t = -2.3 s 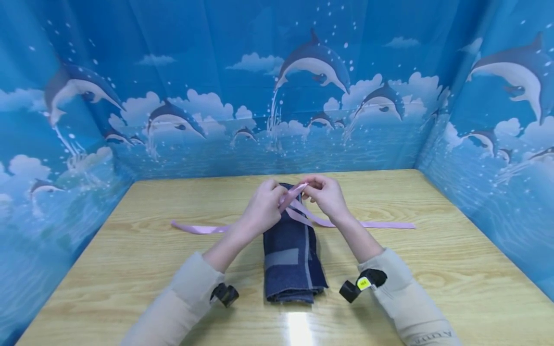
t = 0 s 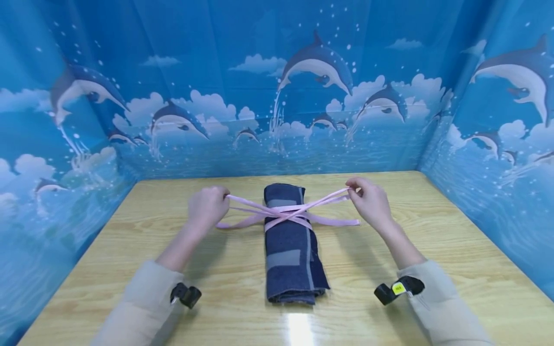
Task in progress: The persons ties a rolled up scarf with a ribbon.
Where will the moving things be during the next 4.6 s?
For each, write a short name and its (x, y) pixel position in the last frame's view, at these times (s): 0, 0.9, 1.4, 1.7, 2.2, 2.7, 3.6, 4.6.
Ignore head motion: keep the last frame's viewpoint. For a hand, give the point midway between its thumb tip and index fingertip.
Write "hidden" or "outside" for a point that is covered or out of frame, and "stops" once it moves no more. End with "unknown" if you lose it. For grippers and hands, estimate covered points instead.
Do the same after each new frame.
left hand: (226, 197) (200, 194) (188, 197) (181, 197) (167, 201) (158, 202) (144, 219) (164, 228)
right hand: (348, 187) (366, 190) (375, 194) (383, 194) (394, 193) (406, 192) unknown

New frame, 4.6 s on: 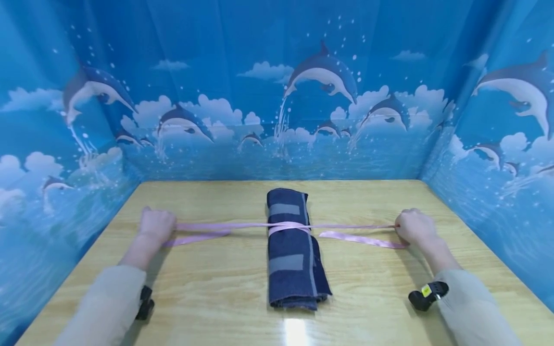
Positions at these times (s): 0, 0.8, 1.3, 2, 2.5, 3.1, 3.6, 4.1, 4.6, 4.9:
left hand: (167, 229) (175, 234) (196, 218) (238, 212) (253, 218) (264, 224) (263, 227) (258, 229) (246, 222) (242, 222)
right hand: (402, 231) (397, 234) (391, 226) (381, 222) (367, 222) (347, 227) (330, 228) (321, 232) (334, 229) (338, 226)

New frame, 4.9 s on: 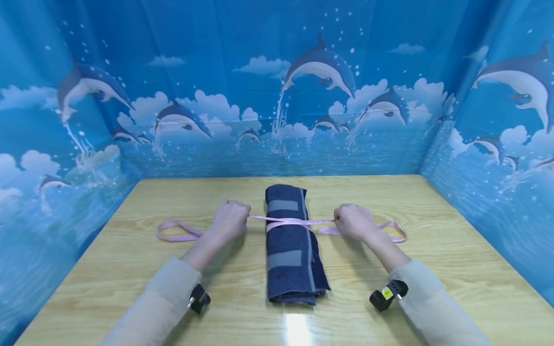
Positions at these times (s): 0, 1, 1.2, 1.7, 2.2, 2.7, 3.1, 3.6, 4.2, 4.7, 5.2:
left hand: (241, 219) (232, 220) (232, 218) (240, 205) (244, 189) (247, 186) (248, 188) (251, 185) (252, 190) (253, 191) (260, 189)
right hand: (336, 222) (345, 216) (345, 214) (347, 199) (347, 191) (345, 185) (345, 186) (345, 184) (341, 190) (337, 192) (325, 186)

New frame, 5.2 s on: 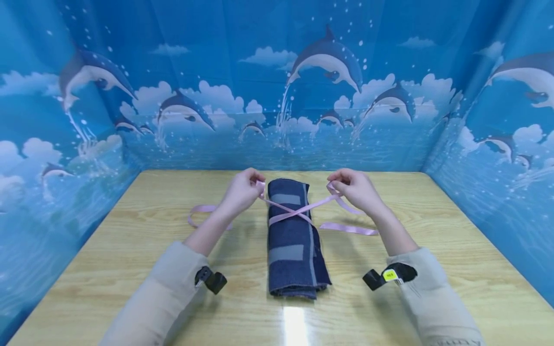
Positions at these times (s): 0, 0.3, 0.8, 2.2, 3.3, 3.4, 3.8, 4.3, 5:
left hand: (264, 183) (268, 178) (277, 172) (297, 166) (300, 170) (299, 169) (296, 169) (298, 174) (299, 177)
right hand: (329, 182) (326, 179) (321, 176) (301, 169) (297, 169) (297, 168) (296, 171) (299, 182) (297, 184)

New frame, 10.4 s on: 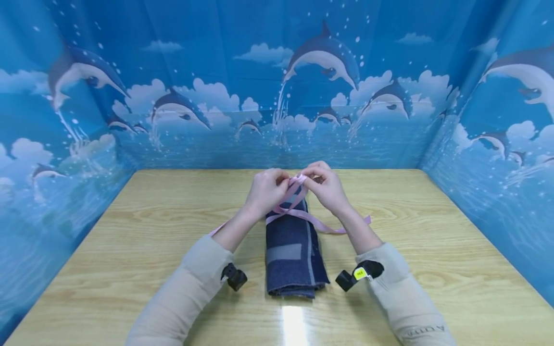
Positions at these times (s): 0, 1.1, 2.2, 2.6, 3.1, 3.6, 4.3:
left hand: (289, 180) (287, 183) (281, 185) (279, 186) stops
right hand: (299, 176) (300, 182) (336, 187) (345, 187) (357, 186) (369, 185) (381, 185)

